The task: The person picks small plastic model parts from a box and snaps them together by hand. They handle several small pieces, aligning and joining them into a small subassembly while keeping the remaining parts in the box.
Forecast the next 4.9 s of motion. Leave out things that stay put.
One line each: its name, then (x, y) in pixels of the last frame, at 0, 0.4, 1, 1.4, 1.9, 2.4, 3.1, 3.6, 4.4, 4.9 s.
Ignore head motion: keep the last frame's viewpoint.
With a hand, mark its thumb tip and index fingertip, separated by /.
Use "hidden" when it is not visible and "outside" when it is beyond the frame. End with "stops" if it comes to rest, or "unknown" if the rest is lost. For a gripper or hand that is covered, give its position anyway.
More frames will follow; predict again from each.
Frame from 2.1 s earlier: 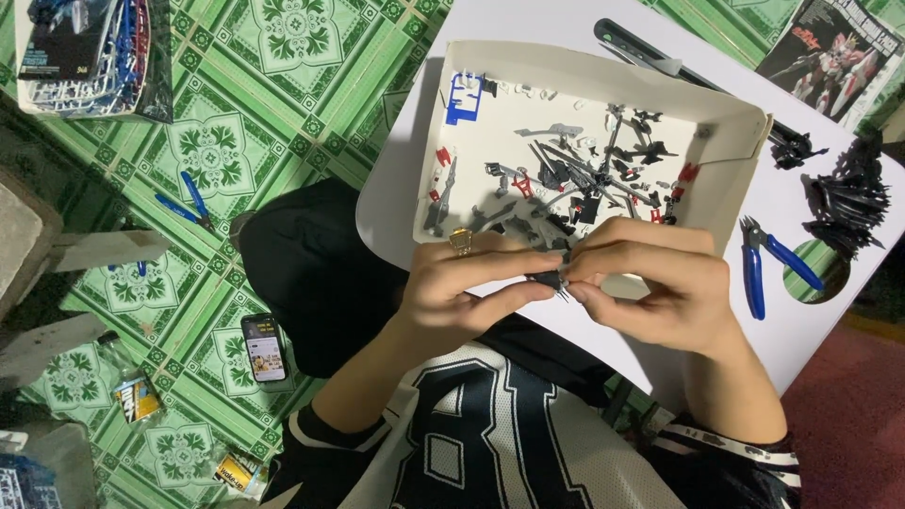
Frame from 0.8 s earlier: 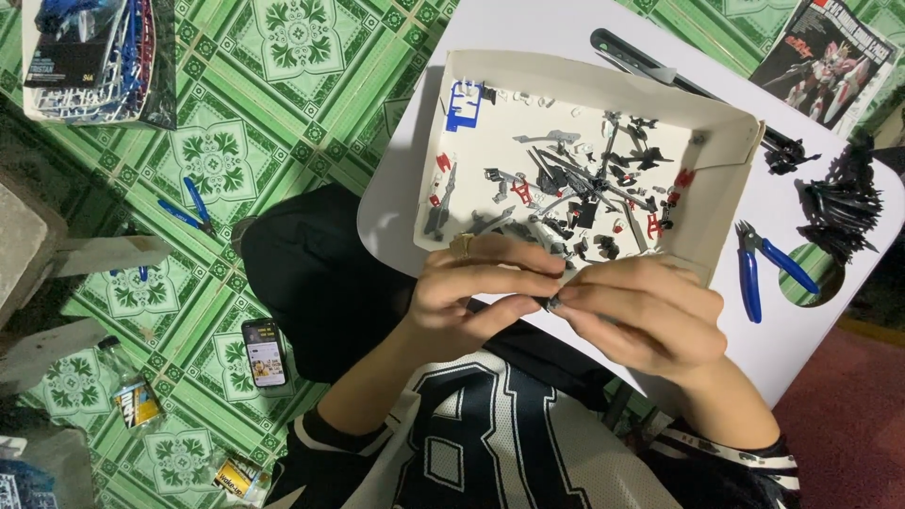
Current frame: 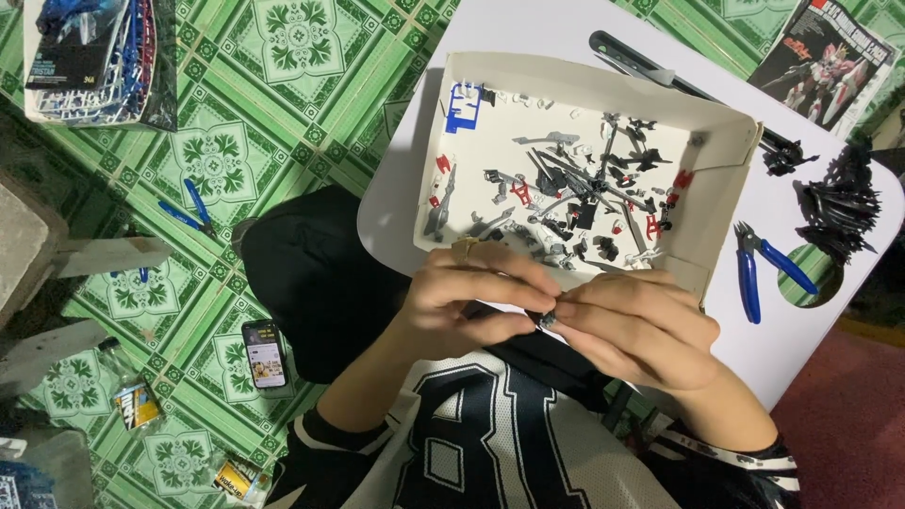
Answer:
small black model part: (540, 320) (519, 293) (507, 286) (513, 289) (506, 288) (521, 292) (537, 318) (534, 321) (530, 311) (525, 282)
small gray model part: (549, 321) (532, 295) (516, 290) (518, 293) (512, 288) (528, 296) (543, 319) (541, 322) (536, 318) (533, 291)
small white model part: hidden hidden (562, 282) (561, 287) (555, 281) (552, 281) (550, 306) (549, 318) (562, 317) hidden
left hand: (539, 323)/(550, 307) (522, 301)/(539, 276) (515, 291)/(530, 268) (509, 285)/(530, 275) (499, 283)/(524, 270) (519, 291)/(536, 278) (531, 325)/(530, 311) (528, 326)/(529, 310) (524, 310)/(541, 300) (525, 288)/(526, 267)
right hand: (560, 307)/(561, 319) (549, 312)/(546, 298) (558, 288)/(543, 273) (558, 290)/(540, 277) (568, 284)/(549, 273) (566, 288)/(557, 278) (559, 323)/(563, 302) (565, 327)/(561, 311) (569, 315)/(574, 311) (576, 288)/(568, 278)

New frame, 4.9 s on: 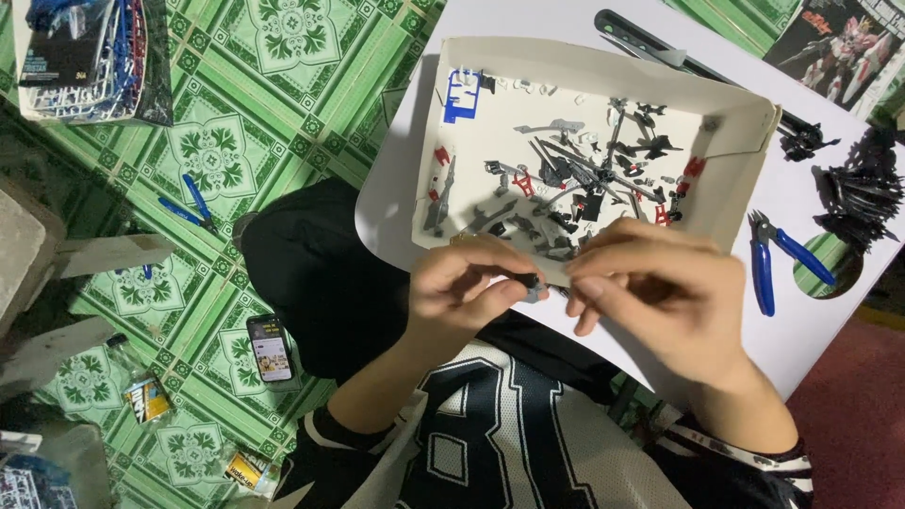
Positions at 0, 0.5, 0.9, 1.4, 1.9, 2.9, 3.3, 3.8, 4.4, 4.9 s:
small black model part: (526, 281) (535, 284) (517, 293) (496, 296) (477, 299) (472, 314) (475, 308) (470, 324) (483, 334) (482, 333)
small gray model part: (534, 291) (546, 291) (600, 296) (586, 277) (546, 284) (546, 305) (548, 303) (543, 306) (558, 315) (557, 312)
small white model part: hidden hidden hidden hidden hidden (587, 283) (591, 270) (590, 295) (573, 303) (572, 298)
left hand: (526, 288)/(527, 267) (532, 295)/(530, 271) (534, 310)/(532, 279) (480, 277)/(515, 302) (547, 281)/(547, 268) (541, 312)/(544, 297) (558, 305)/(555, 278) (542, 308)/(549, 286) (557, 317)/(550, 310) (552, 310)/(547, 310)
right hand: (579, 289)/(570, 278) (555, 302)/(555, 291) (607, 295)/(599, 292) (595, 275)/(585, 273) (562, 293)/(557, 277) (589, 309)/(572, 271) (598, 285)/(578, 257) (589, 305)/(586, 286) (576, 310)/(588, 297) (568, 310)/(587, 293)

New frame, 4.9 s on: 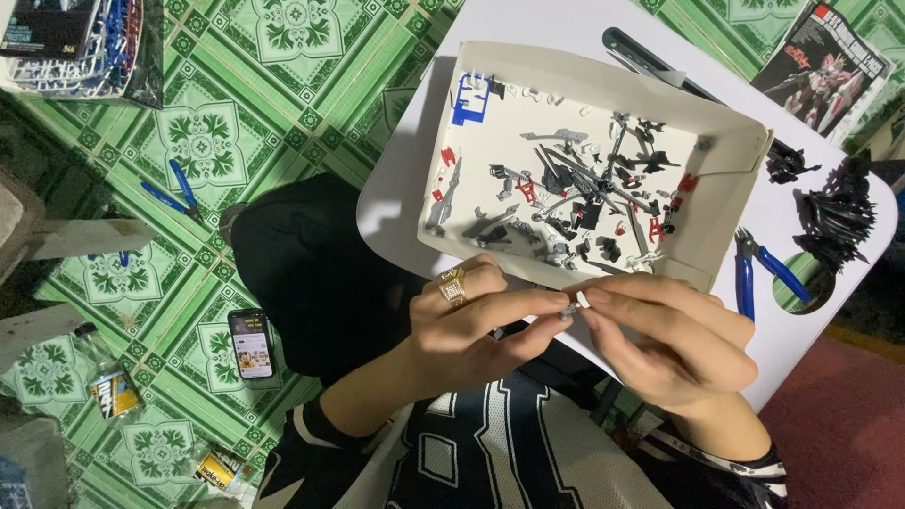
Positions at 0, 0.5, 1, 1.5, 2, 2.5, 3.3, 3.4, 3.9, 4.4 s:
small white model part: (581, 298) (578, 299) (580, 300) (575, 301) (572, 311) (567, 312) (574, 315) (574, 318) (567, 318) (563, 315)
left hand: (563, 310)/(560, 309) (566, 301)/(558, 301) (558, 294)/(558, 292) (563, 297)/(556, 290) (562, 324)/(559, 295) stops
right hand: (577, 310)/(596, 294) (577, 310)/(592, 299) (587, 309)/(582, 298) (581, 309)/(577, 295) (596, 330)/(592, 315) (569, 321)/(583, 305) (570, 326)/(583, 300) (573, 330)/(583, 303) (566, 326)/(580, 307) (563, 323)/(573, 304)

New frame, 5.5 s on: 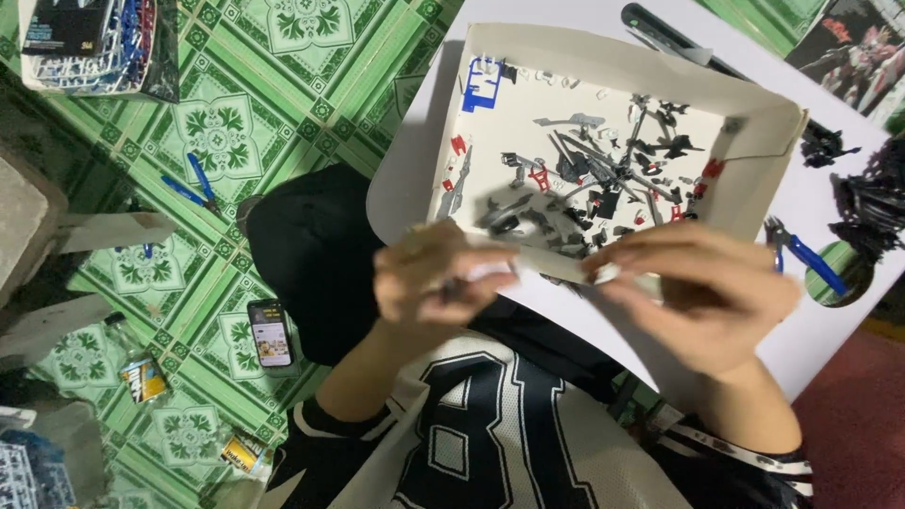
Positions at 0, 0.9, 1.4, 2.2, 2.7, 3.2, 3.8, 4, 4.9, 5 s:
small white model part: (605, 273) (771, 226) (749, 203) (721, 204) (792, 226) (798, 229) (802, 231) (805, 235) (796, 234) (796, 233)
left hand: (493, 271)/(504, 266) (456, 177)/(468, 180) (486, 173)/(481, 186) (482, 176)/(492, 179) (479, 174)/(474, 195) (485, 176)/(481, 196) (481, 176)/(479, 198) (512, 161)/(487, 182) (508, 200)/(500, 220) (502, 206)/(493, 225)
right hand: (606, 282)/(616, 274) (785, 236)/(774, 207) (740, 211)/(749, 184) (709, 218)/(734, 183) (787, 245)/(817, 204) (796, 250)/(813, 203) (803, 255)/(821, 206) (804, 255)/(825, 208) (799, 253)/(821, 209) (794, 254)/(817, 204)

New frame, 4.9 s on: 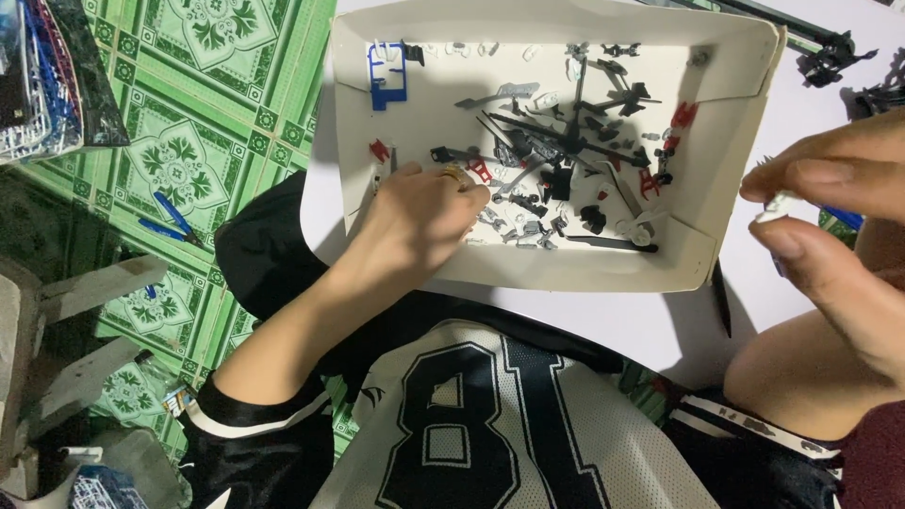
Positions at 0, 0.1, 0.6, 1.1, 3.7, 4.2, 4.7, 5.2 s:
small white model part: (775, 208) (774, 207) (793, 204) (904, 181) hidden outside (508, 218) hidden
left hand: (454, 197)/(446, 223) (450, 202)/(443, 228) (468, 202)/(452, 220) (515, 198)/(534, 186) (621, 95)/(634, 83) (330, 276)/(342, 280) (380, 332)/(379, 327) (367, 327)/(368, 319)
right hand: (782, 229)/(802, 176) (776, 232)/(796, 170) (799, 227)/(817, 170) (887, 212)/outside unknown

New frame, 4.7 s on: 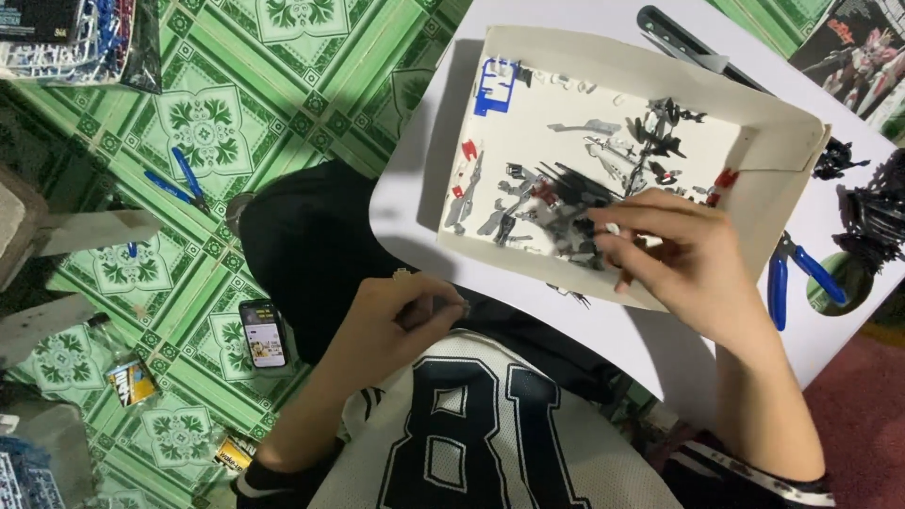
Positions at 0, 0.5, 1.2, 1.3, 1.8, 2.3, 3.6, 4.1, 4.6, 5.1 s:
small gray model part: (464, 307) (435, 305) (443, 303) (445, 306) (420, 269) hidden hidden hidden hidden hidden
left hand: (460, 313)/(460, 308) (430, 311)/(433, 303) (436, 309)/(441, 301) (437, 312)/(442, 303) (415, 274)/(412, 270) (476, 147)/(500, 160) (340, 282)/(344, 271) (359, 281)/(361, 276) stops
right hand: (602, 242)/(589, 220) (567, 203)/(555, 199) (534, 213)/(528, 201) (537, 213)/(531, 207) (571, 209)/(554, 200) (581, 219)/(564, 207) (517, 204)/(506, 190) (538, 182)/(535, 173) (556, 161)/(558, 153) (553, 168)/(554, 160)

